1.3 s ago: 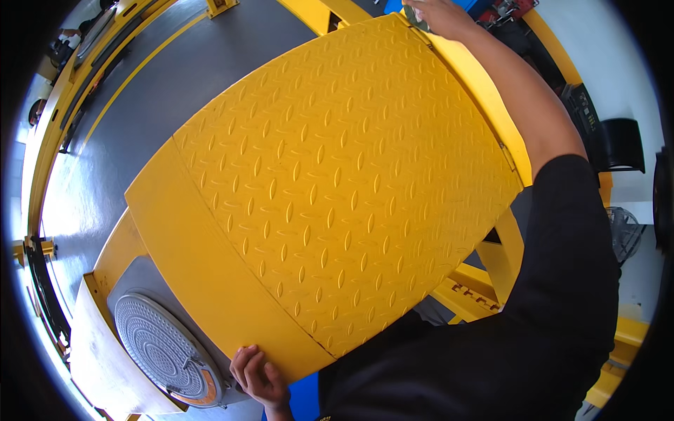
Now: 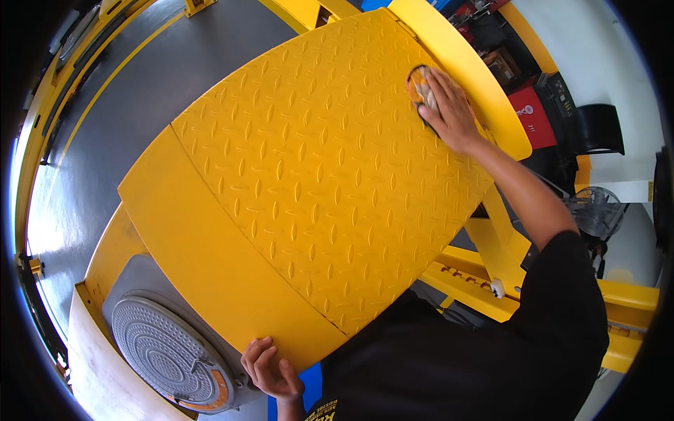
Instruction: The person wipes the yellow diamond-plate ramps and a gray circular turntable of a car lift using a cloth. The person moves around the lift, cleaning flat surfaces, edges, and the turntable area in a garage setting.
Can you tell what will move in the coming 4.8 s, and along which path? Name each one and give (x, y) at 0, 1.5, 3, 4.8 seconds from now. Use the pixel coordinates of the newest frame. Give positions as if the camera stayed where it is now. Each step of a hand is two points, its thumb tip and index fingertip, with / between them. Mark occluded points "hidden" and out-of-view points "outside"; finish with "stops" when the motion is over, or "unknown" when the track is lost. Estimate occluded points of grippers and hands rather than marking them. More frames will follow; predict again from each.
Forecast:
multicolored cleaning cloth: (425, 93) (176, 162) (409, 93) (338, 293)
left hand: (285, 360)/(274, 350) (293, 357)/(278, 342) (292, 357)/(275, 342) (323, 386)/(311, 360)
right hand: (420, 109)/(431, 74) (151, 204)/(145, 160) (403, 93)/(407, 69) (316, 333)/(305, 315)

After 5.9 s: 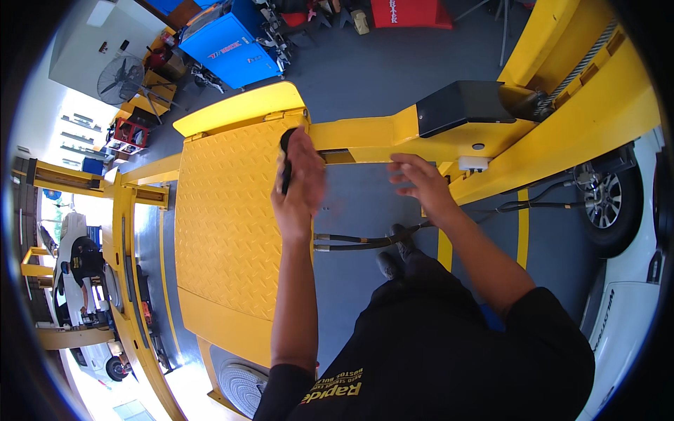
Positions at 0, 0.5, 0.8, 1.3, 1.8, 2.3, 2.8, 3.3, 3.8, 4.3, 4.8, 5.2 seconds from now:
multicolored cleaning cloth: (299, 164) (362, 128) (410, 102) (467, 94) (470, 100) (446, 101) (362, 123) (389, 120) (357, 139) (456, 143) (472, 146) (473, 158)
left hand: (299, 167)/(290, 149) (381, 132)/(364, 116) (419, 110)/(406, 91) (478, 120)/(470, 87) (474, 126)/(472, 99) (448, 121)/(441, 93) (371, 135)/(362, 118) (394, 125)/(390, 109) (379, 142)/(353, 128) (457, 131)/(433, 137) (489, 160)/(470, 141) (479, 173)/(483, 155)
right hand: (405, 164)/(392, 160) (461, 246)/(448, 242) (471, 235)/(454, 236) (470, 225)/(452, 226) (479, 229)/(461, 226) (472, 227)/(455, 227) (487, 234)/(472, 231) (501, 247)/(486, 245) (490, 239)/(476, 243) (512, 251)/(499, 252) (506, 249)/(493, 250) (501, 245)/(488, 248)

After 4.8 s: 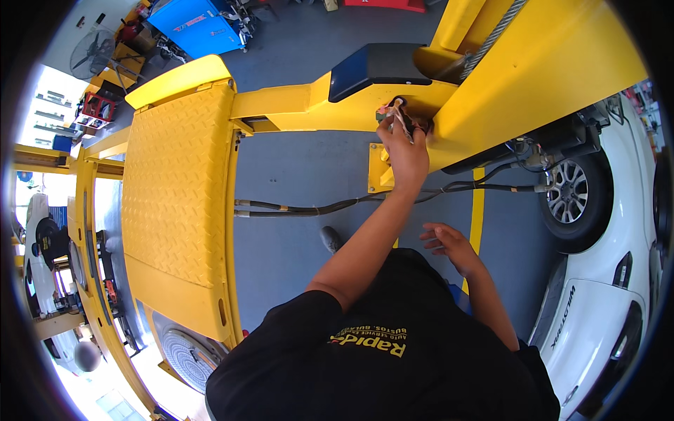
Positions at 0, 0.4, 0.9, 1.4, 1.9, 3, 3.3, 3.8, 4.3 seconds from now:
multicolored cleaning cloth: (399, 116) (406, 130) (394, 133) (302, 133) (326, 123) (376, 129) (367, 173) (197, 165) (207, 294)
left hand: (417, 131)/(398, 111) (412, 146)/(417, 128) (412, 150)/(416, 133) (298, 134)/(301, 129) (317, 112)/(316, 107) (355, 129)/(377, 113) (321, 160)/(362, 150) (188, 315)/(189, 293) (233, 385)/(225, 378)
right hand: (437, 228)/(425, 228) (430, 223)/(419, 225) (418, 227)/(408, 227) (440, 227)/(430, 227) (441, 218)/(432, 214) (421, 217)/(412, 212) (413, 183)/(396, 169) (184, 160)/(182, 150) (214, 308)/(195, 302)

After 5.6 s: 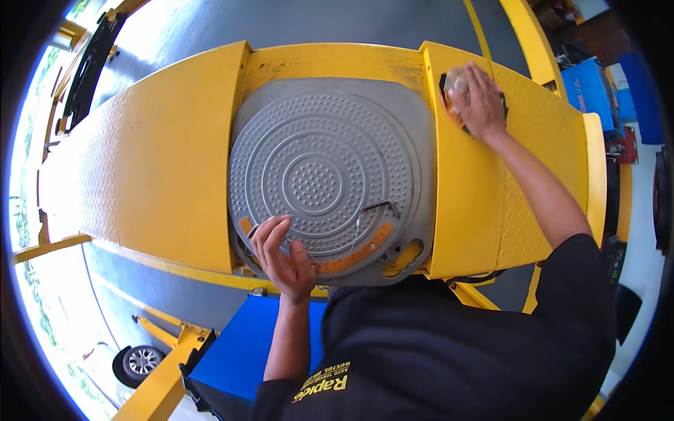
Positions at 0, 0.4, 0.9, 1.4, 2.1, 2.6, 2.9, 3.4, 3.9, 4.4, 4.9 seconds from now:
multicolored cleaning cloth: (468, 97) (444, 53) (455, 199) (398, 273) (420, 267) (413, 282) (413, 274) (416, 256) (406, 240) (402, 257) (388, 284)
gray circular turntable: (319, 183) (319, 183) (319, 183) (319, 183) (321, 177) (322, 177) (322, 177) (324, 179) (323, 179) (327, 178) (304, 198)
L-shaped metal locking pin: (381, 206) (381, 206) (391, 198) (379, 239) (411, 241) (409, 262) (406, 255) (406, 241) hidden hidden hidden
left hand: (291, 243)/(285, 222) (282, 236)/(277, 214) (382, 195)/(375, 181) (384, 243)/(384, 235) (305, 237)/(307, 195) (349, 223)/(360, 178) (355, 217)/(356, 165) (362, 215)/(363, 162) (365, 217)/(368, 166) (372, 224)/(378, 170) (260, 207)/(267, 193)
right hand: (452, 91)/(469, 65) (426, 50)/(433, 31) (445, 194)/(456, 169) (385, 272)/(395, 250) (420, 253)/(424, 243) (414, 271)/(417, 268) (413, 263)/(419, 259) (414, 251)/(426, 249) (404, 242)/(413, 241) (402, 255)/(412, 252) (382, 271)/(396, 258)

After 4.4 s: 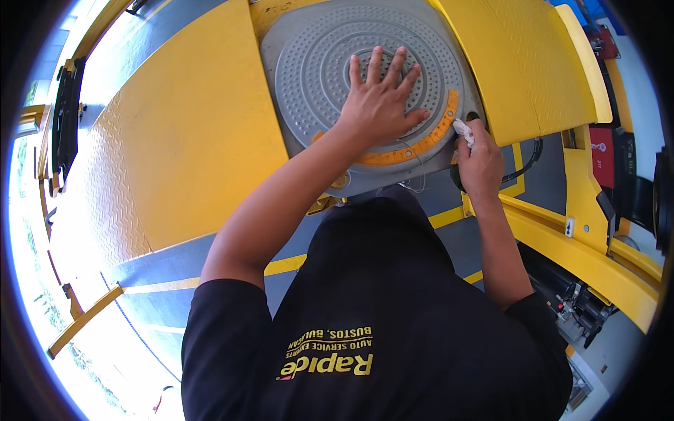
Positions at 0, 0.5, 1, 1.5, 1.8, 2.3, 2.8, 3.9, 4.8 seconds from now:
multicolored cleaning cloth: (462, 139) (469, 154) (382, 146) (367, 182) (363, 166) (364, 169) (350, 152) (328, 155) (375, 143)
L-shaped metal locking pin: (354, 145) (354, 145) (347, 152) (341, 186) (332, 175) (337, 170) (329, 156) hidden hidden
left hand: (426, 114)/(413, 64) (321, 112)/(322, 100) (366, 82)/(358, 60) (389, 81)/(381, 52) (387, 71)/(380, 44) (365, 88)/(364, 64) (360, 71)/(344, 38) (337, 71)/(329, 47) (313, 101)/(348, 84)
right hand: (461, 137)/(470, 131) (460, 142)/(467, 123) (371, 142)/(382, 132) (362, 182)/(371, 174) (357, 169)/(367, 163) (357, 168)/(367, 163) (352, 151)/(356, 145) (331, 160)/(340, 150) (438, 96)/(388, 75)

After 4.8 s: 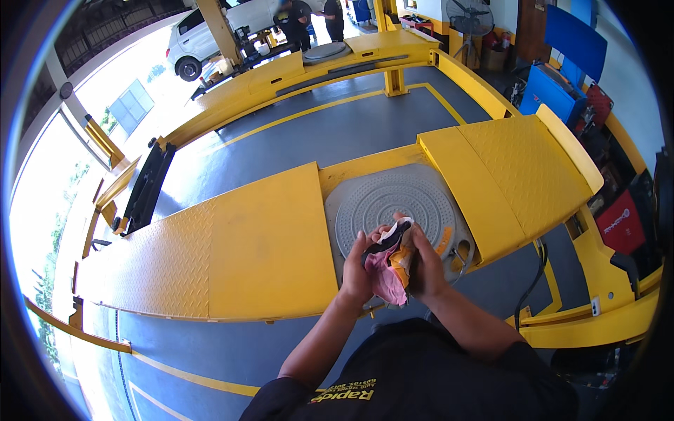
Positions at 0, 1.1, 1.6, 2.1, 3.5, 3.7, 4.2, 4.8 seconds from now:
multicolored cleaning cloth: (390, 261) (414, 245) (420, 181) (343, 179) (347, 225) (343, 234) (361, 265) (483, 191)
left hand: (357, 237)/(377, 229) (432, 262)/(423, 238) (436, 180)/(428, 167) (348, 194)/(348, 183) (353, 238)/(335, 227) (350, 252)/(336, 239) (359, 265)/(356, 264) (385, 232)/(383, 220)
right hand: (418, 227)/(394, 220) (506, 220)/(502, 211) (500, 229)/(499, 226) (502, 228)/(501, 226) (499, 229)/(499, 227) (498, 228)/(498, 226) (498, 226)/(498, 223) (473, 199)/(475, 191)

